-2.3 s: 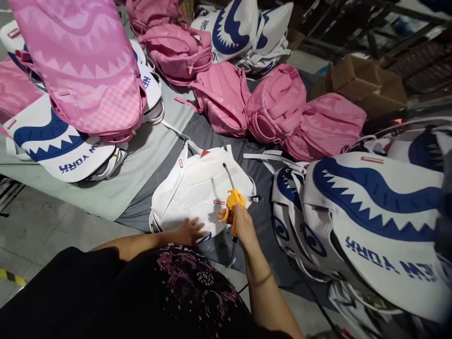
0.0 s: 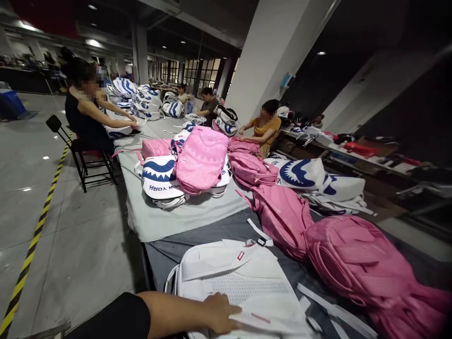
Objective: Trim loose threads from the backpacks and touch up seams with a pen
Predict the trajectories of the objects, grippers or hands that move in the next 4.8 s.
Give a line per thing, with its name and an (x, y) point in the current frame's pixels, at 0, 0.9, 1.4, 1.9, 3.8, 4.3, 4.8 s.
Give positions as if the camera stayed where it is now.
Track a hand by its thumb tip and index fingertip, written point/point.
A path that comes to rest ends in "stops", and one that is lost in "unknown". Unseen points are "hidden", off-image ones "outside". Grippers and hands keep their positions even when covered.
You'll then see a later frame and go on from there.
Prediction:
white shark-print backpack: (237, 287) (248, 293) (255, 296) (260, 294) (265, 319) (240, 272) (225, 262)

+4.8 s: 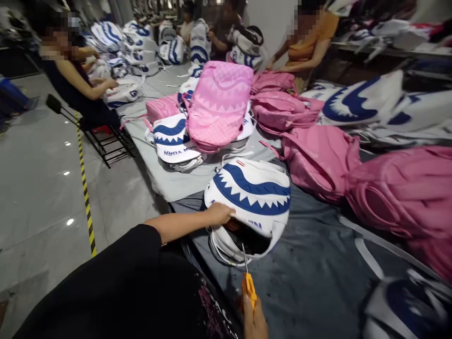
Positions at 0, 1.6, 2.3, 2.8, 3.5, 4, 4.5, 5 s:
white shark-print backpack: (247, 207) (248, 194) (255, 191) (287, 196) (280, 200) (274, 193) (270, 190) (260, 205)
yellow corded thread-trimming tool: (249, 288) hidden (232, 246) (239, 243) (249, 239) (263, 239) (271, 234) (280, 228)
left hand: (228, 214)/(233, 213) (268, 206)/(257, 205) (273, 212)/(258, 210) (261, 239)/(253, 228) (289, 214)/(273, 201) (284, 218)/(267, 202) (267, 223)/(264, 219) (225, 247)/(223, 245)
right hand: (248, 289)/(241, 281) (271, 243)/(275, 253) (228, 251)/(234, 257) unknown

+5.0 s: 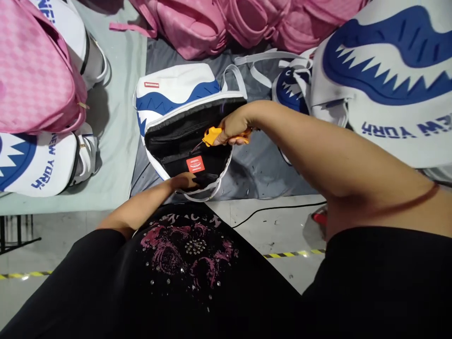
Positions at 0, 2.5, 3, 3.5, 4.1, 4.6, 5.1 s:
white shark-print backpack: (187, 127) hidden (257, 127) outside stops
yellow corded thread-trimming tool: (215, 137) (265, 166) (445, 137) outside (289, 114) (262, 141) (235, 168)
pink shark-print backpack: (253, 19) (253, 19) (253, 19) (253, 19) outside (226, 94) (211, 140)
right hand: (210, 146)/(226, 147) (263, 159)/(263, 166) (390, 140)/(379, 135) outside (283, 116)/(276, 118) unknown

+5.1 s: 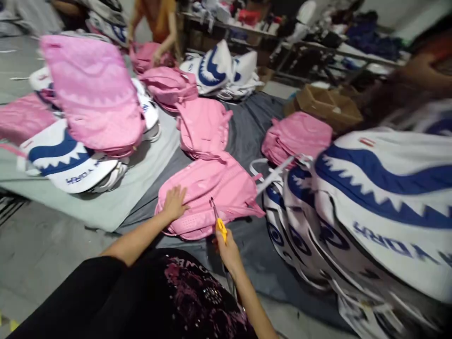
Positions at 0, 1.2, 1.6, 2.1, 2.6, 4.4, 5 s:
yellow corded thread-trimming tool: (222, 229) (210, 205) (208, 196) (250, 207) (269, 226) (214, 261) (187, 285)
pink shark-print backpack: (208, 196) (172, 194) (175, 192) (175, 189) hidden (212, 194) (212, 199)
left hand: (189, 205)/(186, 188) (158, 194)/(159, 199) (160, 194)/(162, 197) (184, 241)/(188, 222) unknown
right hand: (218, 230)/(218, 231) (210, 200)/(213, 204) (197, 203)/(200, 208) (235, 212)/(244, 224) (255, 229)/(259, 240) (209, 260)/(213, 266) (183, 286)/(185, 291)

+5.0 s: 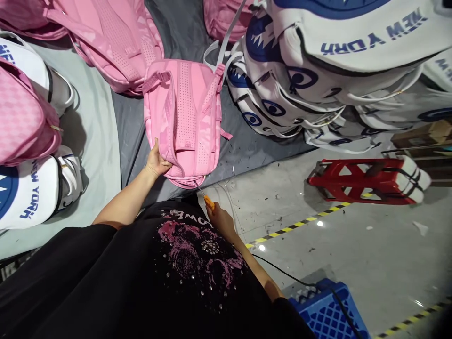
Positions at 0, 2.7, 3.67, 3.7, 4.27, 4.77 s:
yellow corded thread-trimming tool: (210, 204) (206, 182) (225, 170) (217, 168) (223, 163) (253, 185)
pink shark-print backpack: (184, 121) (203, 135) (200, 134) (202, 131) (209, 131) (205, 132)
left hand: (157, 137)/(165, 146) (204, 120)/(190, 126) (205, 107)/(191, 124) (207, 105)/(191, 123) (217, 109)/(195, 125) (214, 123)/(201, 133)
right hand: (207, 207)/(210, 208) (204, 186)/(206, 184) (224, 176)/(226, 171) (221, 175)/(222, 169) (217, 166)/(221, 162) (254, 187)/(258, 184)

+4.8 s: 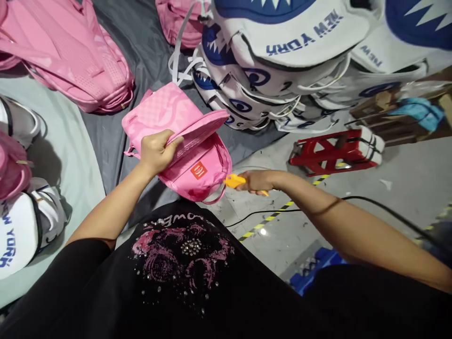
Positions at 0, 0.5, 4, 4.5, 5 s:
yellow corded thread-trimming tool: (236, 182) (243, 170) (186, 42) (181, 32) hidden
pink shark-print backpack: (180, 141) (181, 142) (84, 207) stops
pink shark-print backpack: (180, 21) (180, 21) (177, 119) (181, 128) (179, 104)
right hand: (237, 184)/(240, 180) (240, 172)/(237, 175) (182, 47)/(187, 57) (179, 35)/(183, 42) unknown

